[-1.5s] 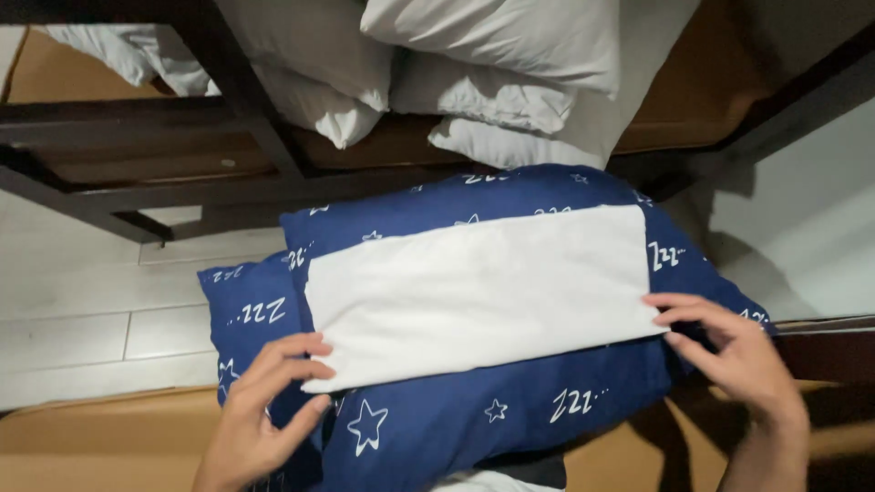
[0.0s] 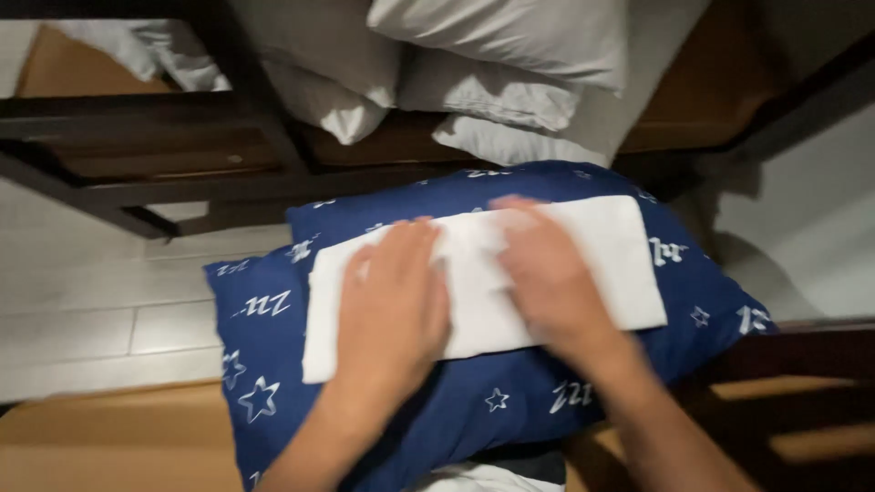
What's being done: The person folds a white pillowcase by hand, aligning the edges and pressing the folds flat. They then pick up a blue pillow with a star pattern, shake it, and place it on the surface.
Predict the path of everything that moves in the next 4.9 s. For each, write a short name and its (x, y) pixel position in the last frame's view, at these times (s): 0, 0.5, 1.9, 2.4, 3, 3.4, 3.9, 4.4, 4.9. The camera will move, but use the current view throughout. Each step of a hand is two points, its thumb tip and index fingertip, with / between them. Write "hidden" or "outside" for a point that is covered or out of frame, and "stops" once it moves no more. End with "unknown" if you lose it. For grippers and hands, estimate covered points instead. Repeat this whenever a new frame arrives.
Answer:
white pillowcase: (481, 283) (479, 295) (489, 294) (492, 290) (492, 289) (493, 297) (494, 305) (482, 307) (488, 302)
left hand: (430, 273)/(420, 228) (378, 289)/(344, 245) (327, 292)/(304, 272) (325, 298)/(318, 298) (323, 331)/(304, 322) (320, 359)/(315, 355) (320, 365)/(311, 360) (327, 351)/(336, 338) (308, 355)/(319, 335)
right hand: (512, 255)/(504, 222) (550, 261)/(569, 215) (648, 264)/(661, 248) (449, 289)/(434, 258) (303, 266)/(317, 261) (298, 285)/(311, 279) (299, 301)/(313, 288) (292, 314)/(284, 276) (380, 402)/(348, 318)

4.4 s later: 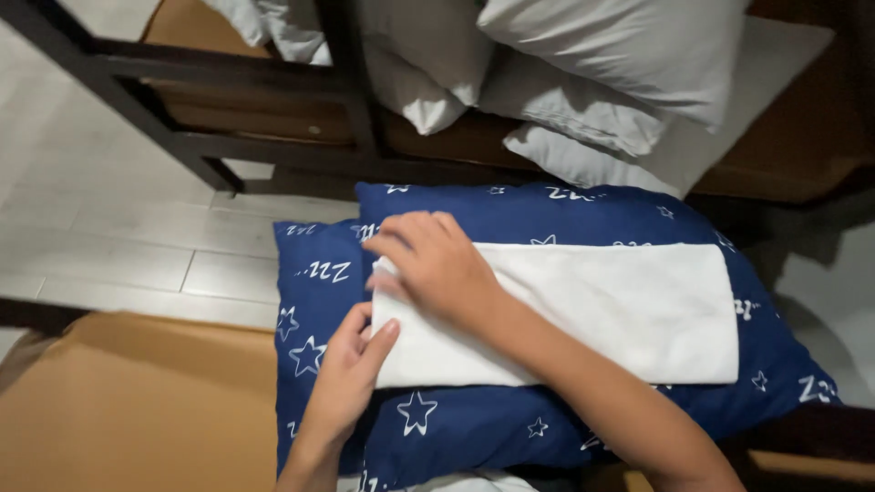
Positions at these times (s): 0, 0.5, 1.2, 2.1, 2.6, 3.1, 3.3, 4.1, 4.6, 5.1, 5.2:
white pillowcase: (554, 313) (565, 309) (597, 329) (688, 315) (694, 331) (728, 332) (711, 327) (684, 315) (684, 315) (666, 330) (683, 331)
left hand: (394, 326)/(402, 315) (382, 326)/(392, 309) (538, 276)/(543, 255) (676, 254)/(657, 228) (681, 264)/(685, 234) (680, 262)/(686, 227) (681, 262)/(690, 224) (675, 383)/(684, 309) (643, 344)/(636, 275) (589, 301)/(572, 273) (577, 301)/(564, 279)
right hand: (377, 284)/(377, 247) (444, 385)/(433, 298) (529, 409)/(554, 352) (760, 366)/(718, 324) (580, 419)/(636, 368) (763, 397)/(819, 376) (748, 383)/(801, 359) (681, 298)/(687, 256) (693, 300)/(718, 270) (749, 302)/(744, 295) (782, 306)/(781, 291)

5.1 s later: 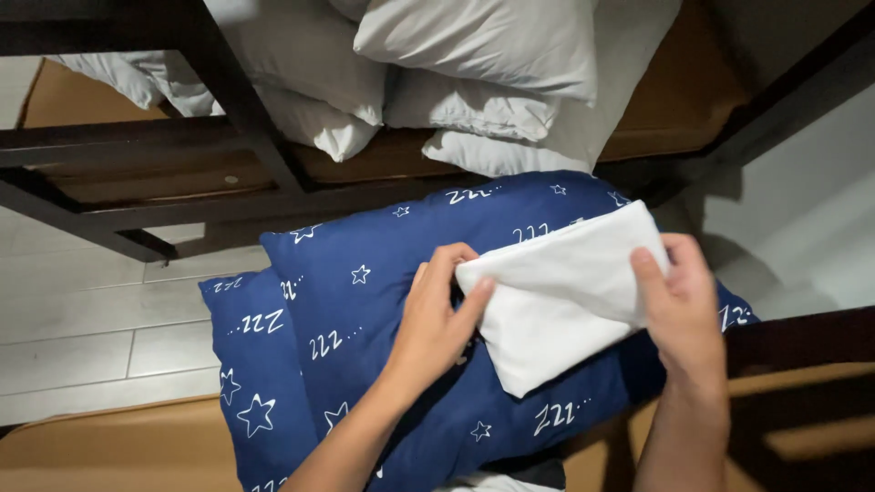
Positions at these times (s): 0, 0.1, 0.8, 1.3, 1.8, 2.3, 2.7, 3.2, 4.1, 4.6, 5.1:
white pillowcase: (563, 295) (569, 294) (454, 283) (452, 281) (447, 302) (459, 295) (459, 295) (470, 295) (438, 274) (429, 271) (430, 269)
left hand: (489, 285)/(471, 262) (471, 288)/(458, 270) (437, 363)/(418, 294) (401, 347)/(396, 291) (398, 380)/(404, 333) (463, 309)/(426, 250) (418, 297)/(399, 252) (410, 273)/(390, 224) (359, 334)/(367, 307) (392, 353)/(394, 305) (386, 349)/(391, 298)
right hand: (638, 252)/(635, 246) (656, 249)/(657, 236) (517, 259)/(526, 224) (379, 252)/(368, 227) (382, 271)/(370, 234) (411, 260)/(399, 209) (435, 244)/(419, 215) (524, 239)/(547, 220) (545, 303)/(532, 287) (508, 323)/(503, 301) (517, 321)/(507, 297)

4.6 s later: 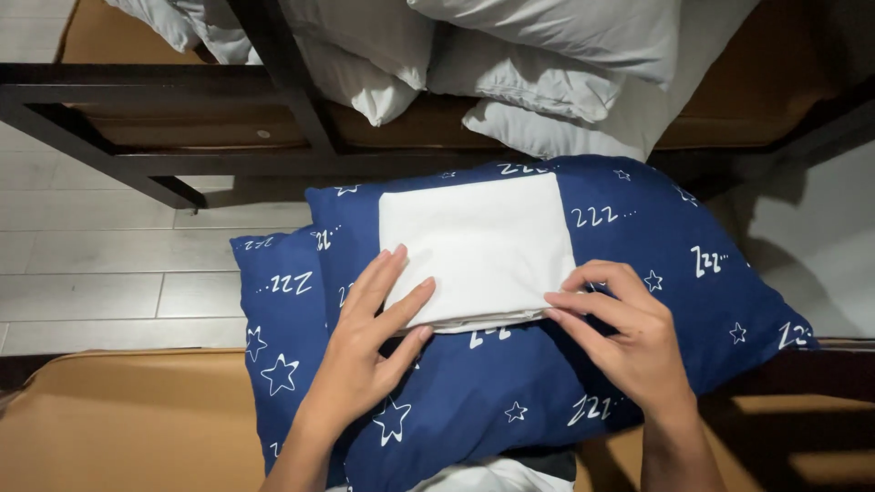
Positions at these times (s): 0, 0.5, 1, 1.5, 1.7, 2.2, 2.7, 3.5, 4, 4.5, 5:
white pillowcase: (476, 253) (476, 251) (479, 260) (469, 268) (461, 263) (406, 266) (20, 362) (51, 406) (78, 433) stops
left hand: (427, 333)/(434, 285) (421, 329)/(432, 277) (435, 328)/(434, 291) (458, 269)/(437, 222) (421, 240)/(373, 207) (343, 262)/(338, 241) outside (78, 409)/(27, 440) (128, 372)/(85, 367) (130, 357)/(75, 353) (342, 284)/(296, 247)
right hand: (552, 315)/(551, 292) (561, 314)/(554, 288) (545, 319)/(548, 291) (471, 253)/(478, 202) (467, 250)/(476, 199) (470, 241)/(469, 200) (433, 279)/(426, 234) (455, 279)/(453, 236) (451, 278)/(446, 235) (444, 284)/(436, 238) (484, 283)/(481, 245)

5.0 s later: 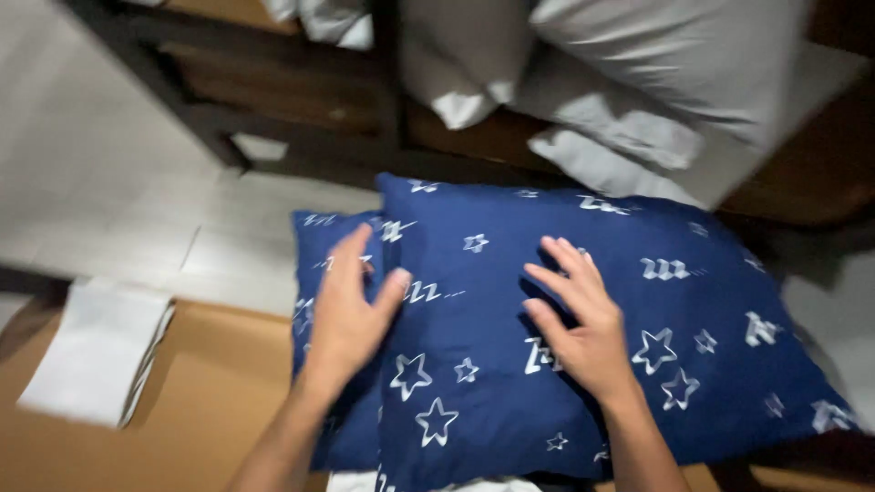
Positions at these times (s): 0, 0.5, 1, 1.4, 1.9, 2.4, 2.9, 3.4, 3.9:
blue star-patterned pillow: (574, 335) (584, 357) (504, 344) (525, 329) (514, 341) (549, 144) (508, 278) (519, 318) (501, 334)
left hand: (395, 272)/(357, 226) (422, 278)/(397, 231) (316, 275)/(313, 238) (487, 234)/(480, 184) (372, 227)/(317, 192) unknown
right hand: (537, 303)/(543, 265) (781, 319)/(785, 332) (689, 341)/(713, 324) (634, 244)/(649, 201) (693, 274)/(690, 267) outside (786, 353)/(808, 323) outside/(792, 387) (614, 365)/(642, 307)

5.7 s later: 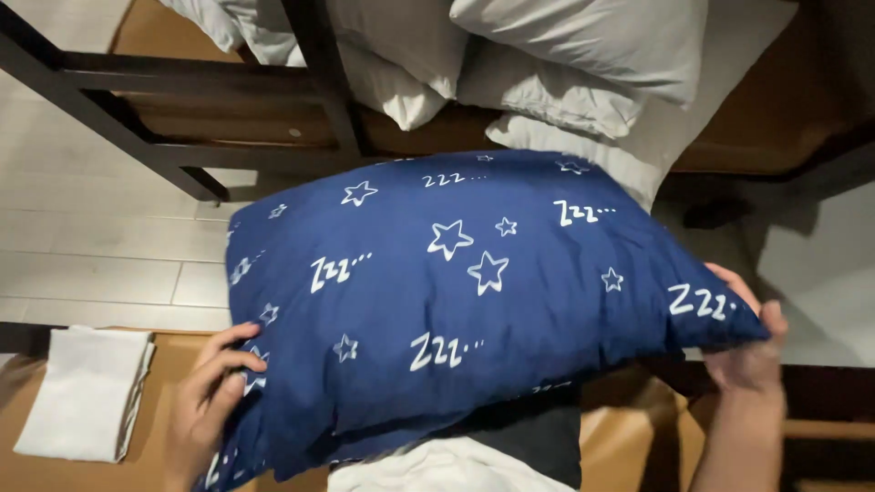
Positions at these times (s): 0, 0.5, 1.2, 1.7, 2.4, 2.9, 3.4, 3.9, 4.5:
blue star-patterned pillow: (451, 294) (459, 314) (438, 295) (438, 295) (440, 310) (377, 137) (462, 270) (462, 265) (458, 302)
left hand: (225, 379)/(258, 371) (332, 403)/(289, 323) (403, 345)/(370, 289) (476, 299)/(441, 236) (281, 296)/(240, 275) (86, 303)/(49, 259) (307, 388)/(274, 329) (313, 390)/(285, 376) (222, 377)/(266, 376)
right hand: (777, 295)/(702, 263) (755, 312)/(745, 284) (573, 286)/(595, 233) (515, 220)/(508, 177) (575, 244)/(609, 209) (785, 202)/(788, 167) (632, 268)/(704, 249) (441, 369)/(447, 362) (631, 217)/(650, 212)

